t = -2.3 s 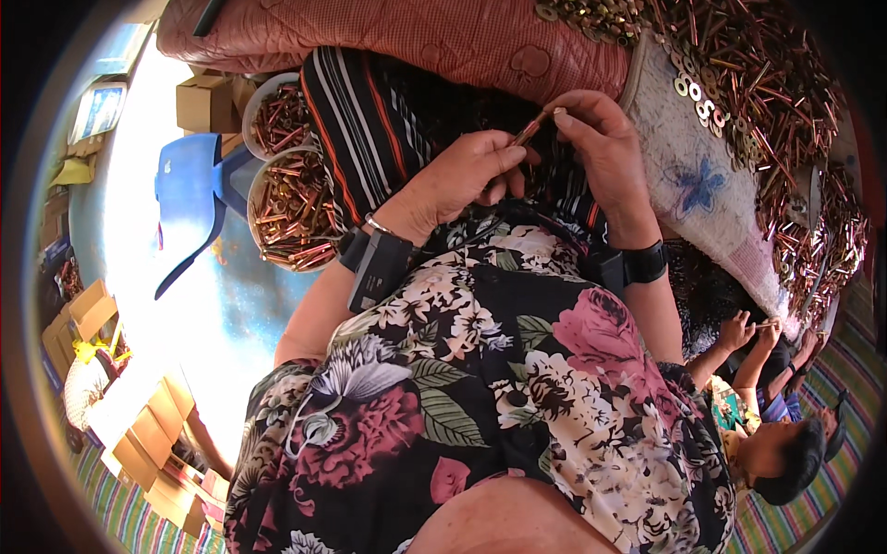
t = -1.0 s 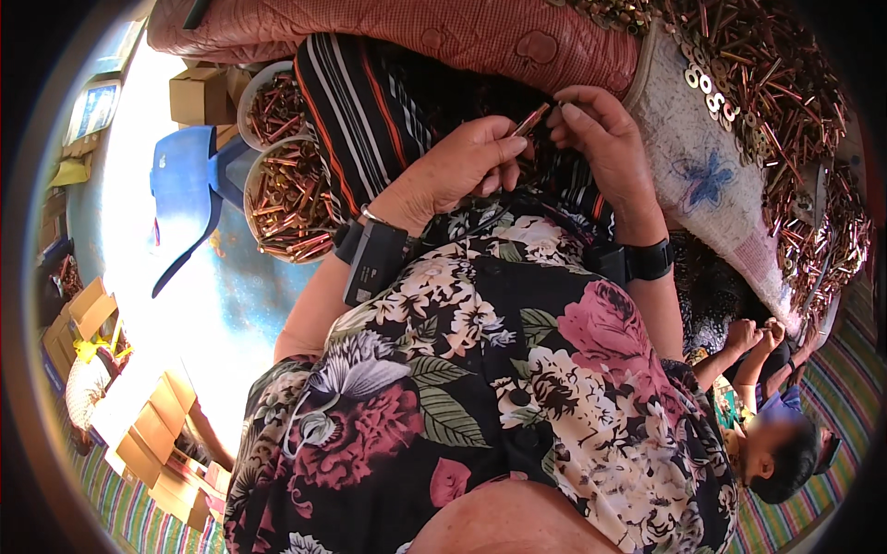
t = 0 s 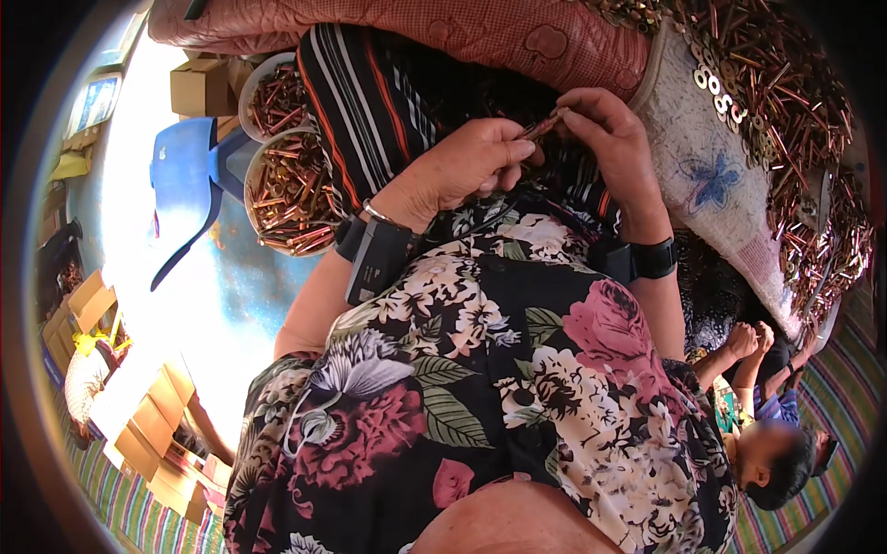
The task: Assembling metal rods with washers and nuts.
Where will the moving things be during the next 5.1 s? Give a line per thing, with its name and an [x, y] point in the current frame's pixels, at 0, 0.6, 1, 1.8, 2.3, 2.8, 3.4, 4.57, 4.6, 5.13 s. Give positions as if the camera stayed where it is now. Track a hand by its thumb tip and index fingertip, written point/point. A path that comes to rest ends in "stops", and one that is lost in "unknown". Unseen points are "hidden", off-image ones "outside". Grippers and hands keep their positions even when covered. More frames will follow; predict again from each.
left hand: [527, 142]/[534, 161] [532, 155]/[539, 174] [531, 151]/[524, 163] [532, 142]/[526, 149] [535, 139]/[529, 140] [516, 127]/[509, 105] outside outside outside unknown
right hand: [569, 114]/[560, 102] [567, 124]/[561, 119] [561, 110]/[559, 113] [567, 107]/[568, 117] [589, 97]/[594, 97] [674, 31]/[682, 23] [663, 28]/[669, 24] [657, 27]/[662, 22] [659, 26]/[665, 21] [663, 39]/[664, 31]

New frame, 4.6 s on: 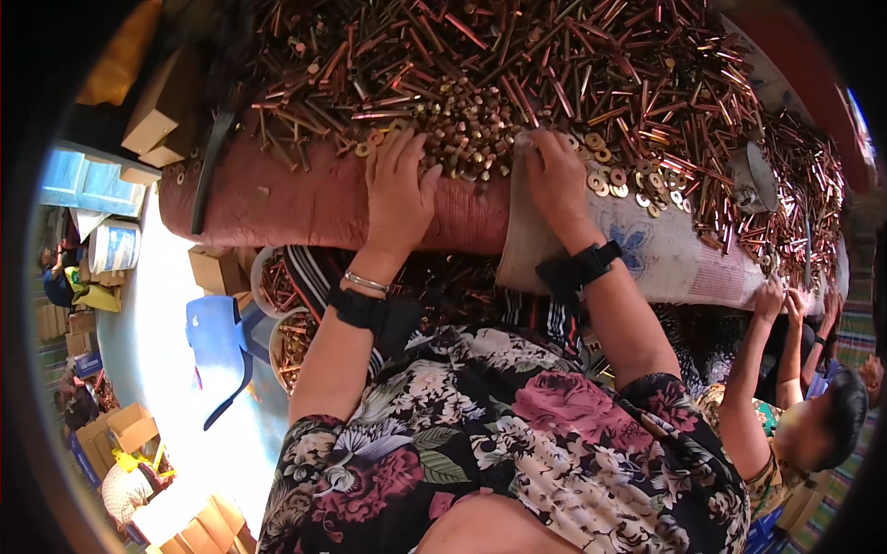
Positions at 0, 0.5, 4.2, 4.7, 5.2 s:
left hand: [441, 169]/[424, 135] [418, 277]/[425, 79] unknown

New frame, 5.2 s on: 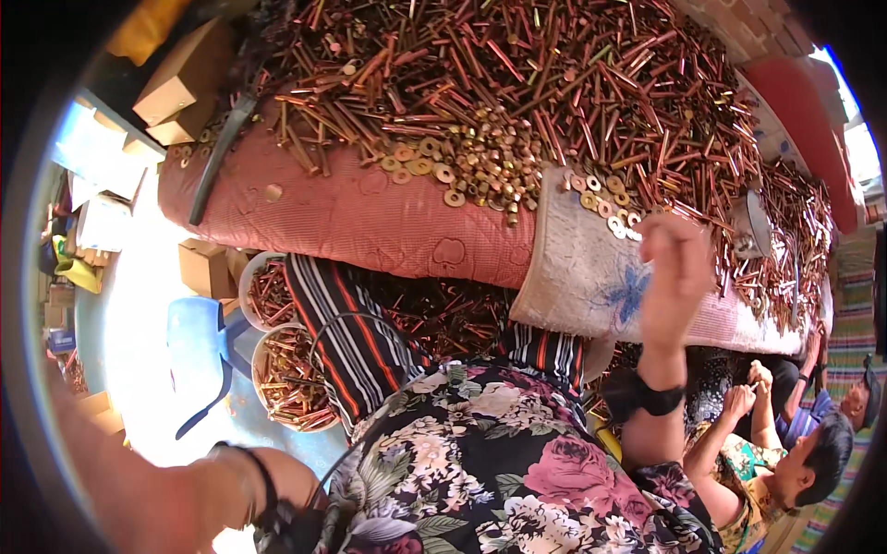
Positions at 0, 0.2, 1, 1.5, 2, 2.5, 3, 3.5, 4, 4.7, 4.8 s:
left hand: [94, 315]/[75, 277] [267, 232]/[268, 209] [305, 203]/[312, 203] [300, 202]/[305, 208] [295, 192]/[288, 197] [302, 194]/[293, 200] [300, 197]/[302, 200] [298, 196]/[305, 200] [300, 193]/[308, 200] [295, 189]/[307, 197] [294, 187]/[307, 196]
right hand: [662, 231]/[652, 224] [601, 256]/[599, 251] [573, 229]/[576, 228] stops

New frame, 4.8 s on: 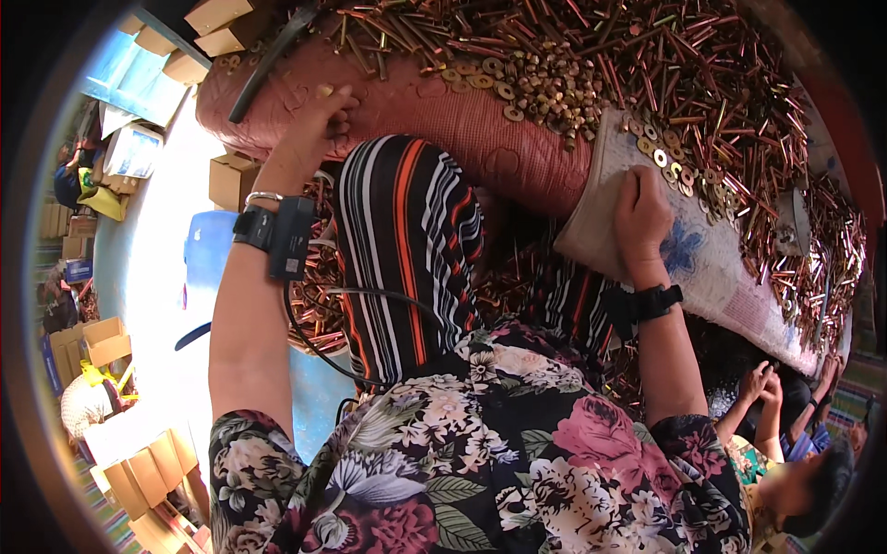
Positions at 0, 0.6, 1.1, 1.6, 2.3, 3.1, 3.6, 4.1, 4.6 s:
left hand: [346, 90]/[358, 104] [343, 93]/[351, 106] [345, 98]/[361, 104] [356, 99]/[366, 106] [359, 102]/[370, 104] [350, 113]/[347, 117] [344, 115]/[340, 117] [336, 112]/[338, 113] [344, 113]/[339, 116]
right hand: [630, 175]/[633, 173] [631, 176]/[632, 172] [636, 175]/[638, 170] [639, 180]/[643, 173] [641, 183]/[643, 179] [492, 245]/[490, 234] [503, 258]/[502, 248] [511, 256]/[508, 247] [516, 258]/[517, 248]

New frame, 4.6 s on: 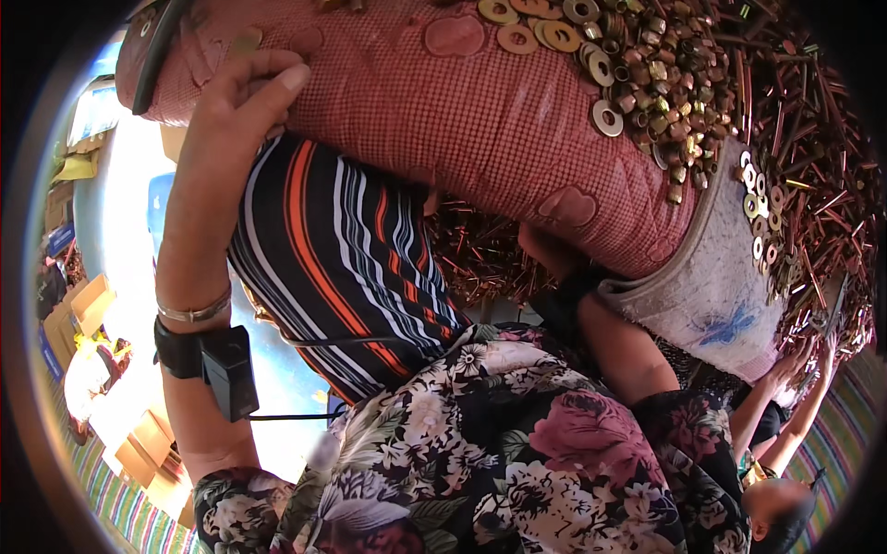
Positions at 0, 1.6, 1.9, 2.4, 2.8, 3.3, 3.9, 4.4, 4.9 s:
left hand: [307, 70]/[305, 66] [309, 70]/[305, 70] [309, 67]/[306, 65] [322, 70]/[318, 70] [308, 83]/[316, 79] [314, 74]/[312, 72] [313, 75]/[308, 72] [337, 56]/[328, 51] [336, 58]/[322, 43]
right hand: [539, 228]/[542, 214] [532, 231]/[533, 224] [501, 256]/[501, 246] [499, 227]/[499, 217] [466, 270]/[464, 262] [527, 236]/[522, 224] [551, 249]/[549, 235] [554, 248]/[557, 239] [570, 251]/[575, 246]

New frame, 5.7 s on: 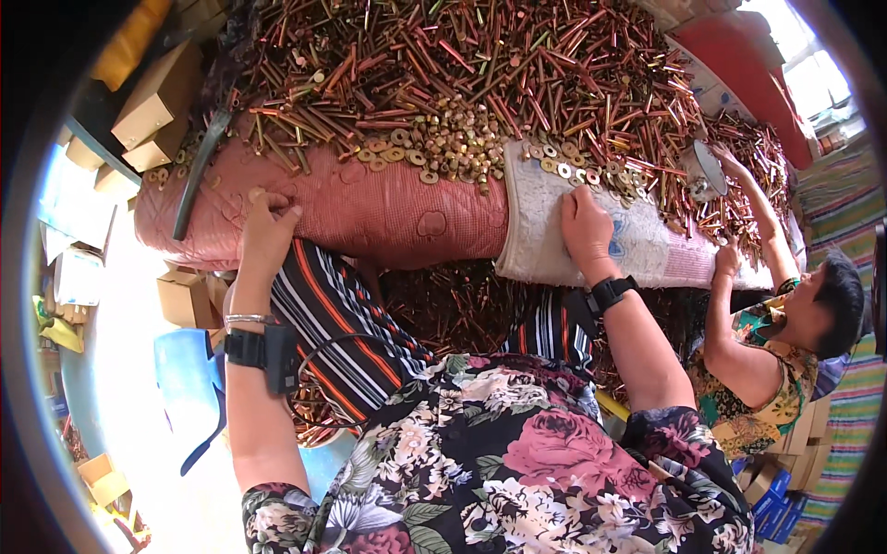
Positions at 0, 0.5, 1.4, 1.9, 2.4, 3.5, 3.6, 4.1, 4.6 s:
brass-colored threaded bolt: hidden hidden hidden hidden hidden hidden [483, 93] [470, 166] [471, 171]
metal sleeve tube: hidden hidden hidden hidden hidden [501, 64] [498, 60] [521, 142] [537, 164]
left hand: [295, 209]/[282, 202] [300, 221]/[287, 208] [458, 179]/[453, 174] [459, 152]/[461, 152] [438, 155]/[441, 157] [442, 164]/[445, 166] [444, 163]/[448, 164] [465, 185]/[472, 191] [462, 189]/[469, 195]
right hand: [565, 196]/[575, 199] [562, 197]/[571, 204] [565, 204]/[571, 211] [568, 203]/[572, 205] [517, 136]/[522, 122] [505, 101]/[492, 90] [507, 84]/[504, 76] [527, 152]/[529, 158] [546, 172]/[546, 161]

